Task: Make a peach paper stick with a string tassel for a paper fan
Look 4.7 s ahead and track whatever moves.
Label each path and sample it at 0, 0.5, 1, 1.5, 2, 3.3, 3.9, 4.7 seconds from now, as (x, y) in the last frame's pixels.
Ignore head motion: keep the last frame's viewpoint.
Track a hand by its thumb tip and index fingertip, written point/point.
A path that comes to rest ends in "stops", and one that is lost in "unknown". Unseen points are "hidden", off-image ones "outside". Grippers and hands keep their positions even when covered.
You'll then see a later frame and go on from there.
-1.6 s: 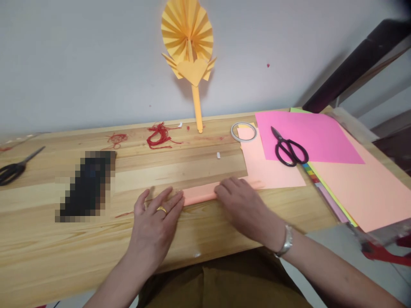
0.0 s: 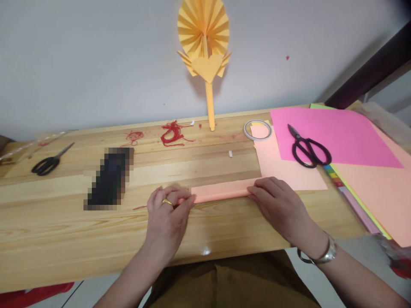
peach paper roll with red string: (220, 191) (220, 191) (220, 189) (219, 188) (220, 186) (214, 201) (215, 201) (221, 207)
left hand: (186, 201)/(195, 197) (189, 201)/(193, 199) (189, 198)/(194, 198) (190, 191)/(193, 195) (188, 192)/(196, 191) (188, 209)/(199, 197) (186, 214)/(200, 200) (187, 223)/(203, 206)
right hand: (257, 194)/(249, 193) (257, 193)/(249, 193) (254, 190)/(249, 189) (252, 184)/(251, 187) (250, 181)/(250, 186) (229, 206)/(220, 200) (247, 209)/(236, 200) (268, 221)/(257, 209)

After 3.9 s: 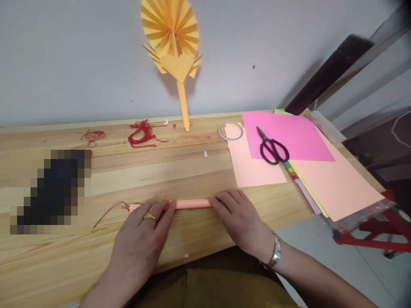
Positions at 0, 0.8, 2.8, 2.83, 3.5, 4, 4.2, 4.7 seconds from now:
peach paper roll with red string: (189, 204) (196, 209) (197, 200) (197, 200) (198, 200) stops
white double-sided tape roll: (231, 131) (231, 131) (231, 131) (231, 131) (231, 131) (226, 128) (222, 128) (210, 172)
left hand: (158, 221)/(174, 204) (158, 231)/(176, 210) (174, 210)/(183, 197) (175, 210)/(183, 197) (168, 209)/(182, 197) (170, 209)/(181, 197) stops
right hand: (220, 208)/(210, 200) (239, 216)/(229, 207) (221, 218)/(214, 208) (221, 218)/(214, 208) (226, 174)/(227, 178) (218, 133)/(221, 134) (220, 133)/(222, 137) (210, 181)/(210, 184)

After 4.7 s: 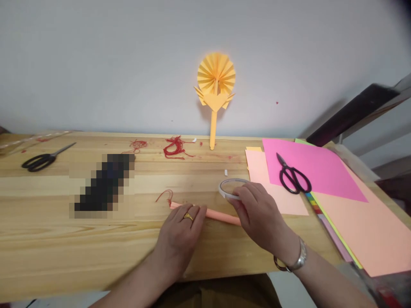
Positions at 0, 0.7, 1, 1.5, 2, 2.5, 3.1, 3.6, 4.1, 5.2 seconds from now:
peach paper roll with red string: (221, 216) (212, 214) (212, 214) (212, 214) (221, 216) (224, 216) (215, 214) (208, 212) stops
white double-sided tape roll: (234, 189) (227, 203) (225, 204) (227, 205) (227, 201) (233, 189) stops
left hand: (195, 218)/(204, 207) (205, 218)/(206, 210) (206, 217)/(206, 212) (202, 217)/(205, 212) stops
right hand: (234, 197)/(233, 201) (217, 221)/(218, 228) (217, 222)/(219, 232) (219, 221)/(220, 231) (231, 212)/(228, 219) (249, 196)/(241, 195) (224, 211)/(218, 210) (209, 218)/(210, 219) (210, 219)/(207, 217) (211, 221)/(207, 218)

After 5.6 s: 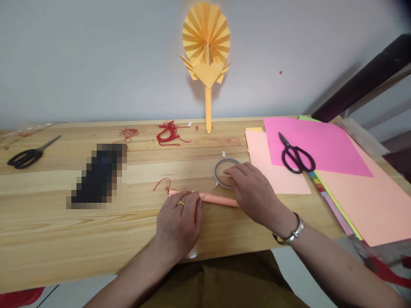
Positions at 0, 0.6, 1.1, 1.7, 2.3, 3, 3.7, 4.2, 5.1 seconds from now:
peach paper roll with red string: (222, 201) (221, 200) (220, 200) (218, 206) (213, 209) (216, 210) (214, 211) (214, 210) (219, 211)
left hand: (198, 201)/(200, 196) (192, 200)/(200, 193) (196, 199)/(201, 194) (197, 201)/(198, 198) (197, 202)/(198, 203) (199, 208)/(200, 202) (187, 199)/(189, 199) (196, 200)/(196, 203) (193, 202)/(195, 202)
right hand: (233, 177)/(226, 179) (222, 186)/(227, 185) (229, 202)/(226, 204) (231, 210)/(223, 209) (225, 216)/(217, 212) (227, 213)/(224, 213) (225, 212)/(226, 219) (223, 211)/(223, 219) (234, 178)/(234, 183)

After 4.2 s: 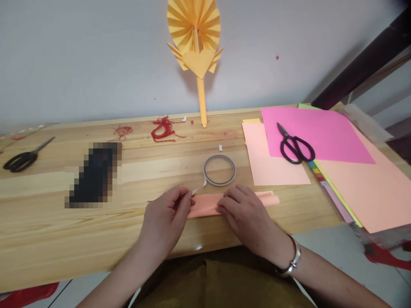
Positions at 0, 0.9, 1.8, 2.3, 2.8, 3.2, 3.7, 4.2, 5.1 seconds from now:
peach paper roll with red string: (211, 204) (216, 205) (218, 205) (218, 204) (203, 210) (200, 211) (210, 207) (215, 206) (206, 215)
white double-sided tape roll: (220, 170) (220, 163) (266, 147) (256, 156) stops
left hand: (192, 195)/(193, 199) (190, 198)/(192, 197) (190, 199)/(191, 199) (190, 199)/(192, 199) (191, 199)/(194, 201) (191, 199)/(193, 202) (194, 202)/(197, 201) (202, 213)/(203, 209) (196, 219)/(203, 213)
right hand: (220, 205)/(221, 212) (230, 171)/(230, 176) (273, 138)/(277, 148) (241, 164)/(238, 166) (203, 196)/(201, 198) (202, 201)/(202, 203) (206, 186)/(206, 192) (209, 186)/(207, 195) (198, 198)/(198, 204)

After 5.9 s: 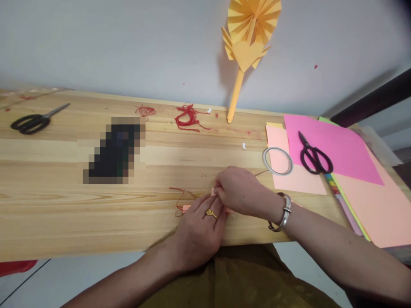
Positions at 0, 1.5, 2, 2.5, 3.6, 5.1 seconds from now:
peach paper roll with red string: (229, 210) (235, 207) (234, 209) (236, 210) (238, 200) (231, 208)
left hand: (224, 211)/(227, 205) (222, 214)/(225, 202) (222, 212)/(224, 200) (218, 212)/(222, 197) (217, 214)/(223, 199) (213, 210)/(222, 196)

